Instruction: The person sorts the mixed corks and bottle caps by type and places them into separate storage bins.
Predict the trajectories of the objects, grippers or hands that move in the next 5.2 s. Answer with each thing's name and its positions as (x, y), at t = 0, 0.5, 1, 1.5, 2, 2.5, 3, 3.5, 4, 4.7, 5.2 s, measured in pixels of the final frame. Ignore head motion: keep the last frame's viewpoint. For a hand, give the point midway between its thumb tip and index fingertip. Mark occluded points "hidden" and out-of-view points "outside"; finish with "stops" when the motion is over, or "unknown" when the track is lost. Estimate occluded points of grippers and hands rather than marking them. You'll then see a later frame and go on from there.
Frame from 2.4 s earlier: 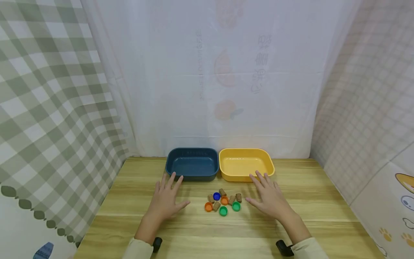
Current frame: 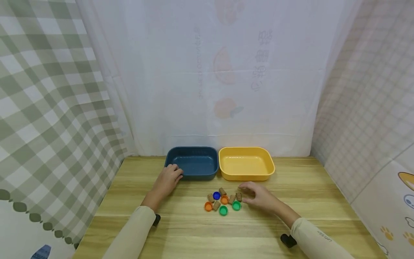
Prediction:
brown cork: (239, 196) (239, 196) (239, 195) (239, 192) (238, 184) (232, 173) (223, 164) (216, 158) (212, 156) (207, 159) (206, 160)
right hand: (245, 196) (244, 197) (243, 198) (245, 194) (243, 186) (237, 176) (228, 165) (220, 160) (216, 157) (211, 161) (209, 162)

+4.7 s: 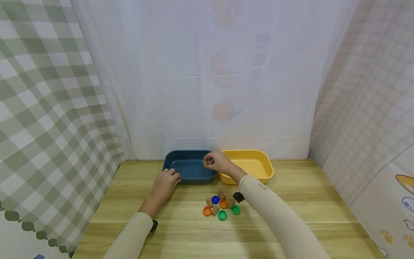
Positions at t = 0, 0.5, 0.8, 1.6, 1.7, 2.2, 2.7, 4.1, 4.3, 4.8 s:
brown cork: (205, 163) (204, 164) (202, 171) stops
right hand: (209, 165) (207, 165) (207, 165) (214, 168) (215, 169) (222, 175) (232, 187) (239, 211) stops

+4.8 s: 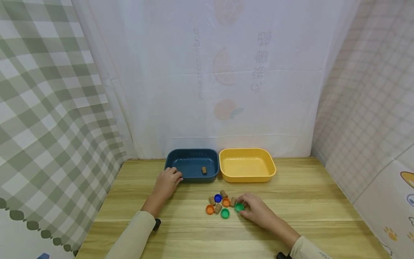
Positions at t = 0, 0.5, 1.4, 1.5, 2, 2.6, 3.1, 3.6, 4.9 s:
green bottle cap: (239, 207) (241, 201) (246, 178) (247, 176) (246, 167) (243, 162) (241, 161) (240, 159) (238, 165)
right hand: (242, 209) (245, 203) (250, 181) (251, 178) (250, 168) (247, 162) (243, 162) (242, 160) (246, 163)

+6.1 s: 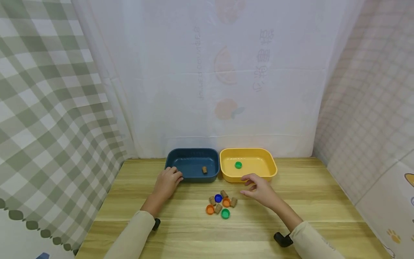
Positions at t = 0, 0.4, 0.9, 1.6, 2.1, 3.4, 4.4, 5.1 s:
brown cork: (234, 202) (234, 202) (234, 202) (235, 202) (236, 202) (227, 176) (215, 161) (210, 160)
right hand: (245, 187) (240, 196) (237, 203) (238, 205) (239, 204) (231, 178) (218, 162) (212, 161)

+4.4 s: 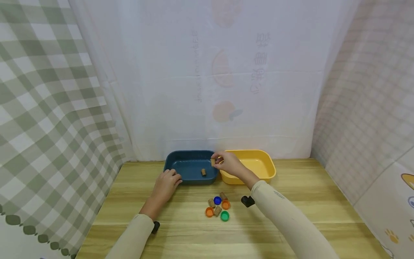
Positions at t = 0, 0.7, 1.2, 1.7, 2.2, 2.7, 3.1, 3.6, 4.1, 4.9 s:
right hand: (217, 164) (211, 163) (210, 163) (211, 162) (213, 162) (217, 165) (220, 172) (228, 186) (233, 198) (229, 217)

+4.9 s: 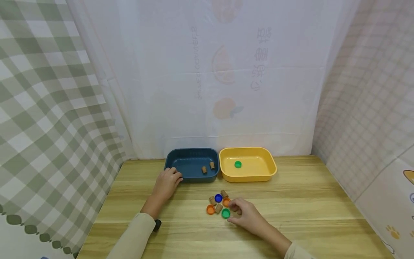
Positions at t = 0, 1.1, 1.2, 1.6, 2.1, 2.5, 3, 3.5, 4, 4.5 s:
green bottle cap: (226, 214) (226, 214) (227, 214) (228, 215) (231, 210) (234, 202) (241, 189) (246, 171) (248, 160) (249, 157)
right hand: (231, 215) (230, 217) (231, 217) (232, 217) (234, 213) (238, 205) (245, 191) (252, 174) (253, 162) (254, 159)

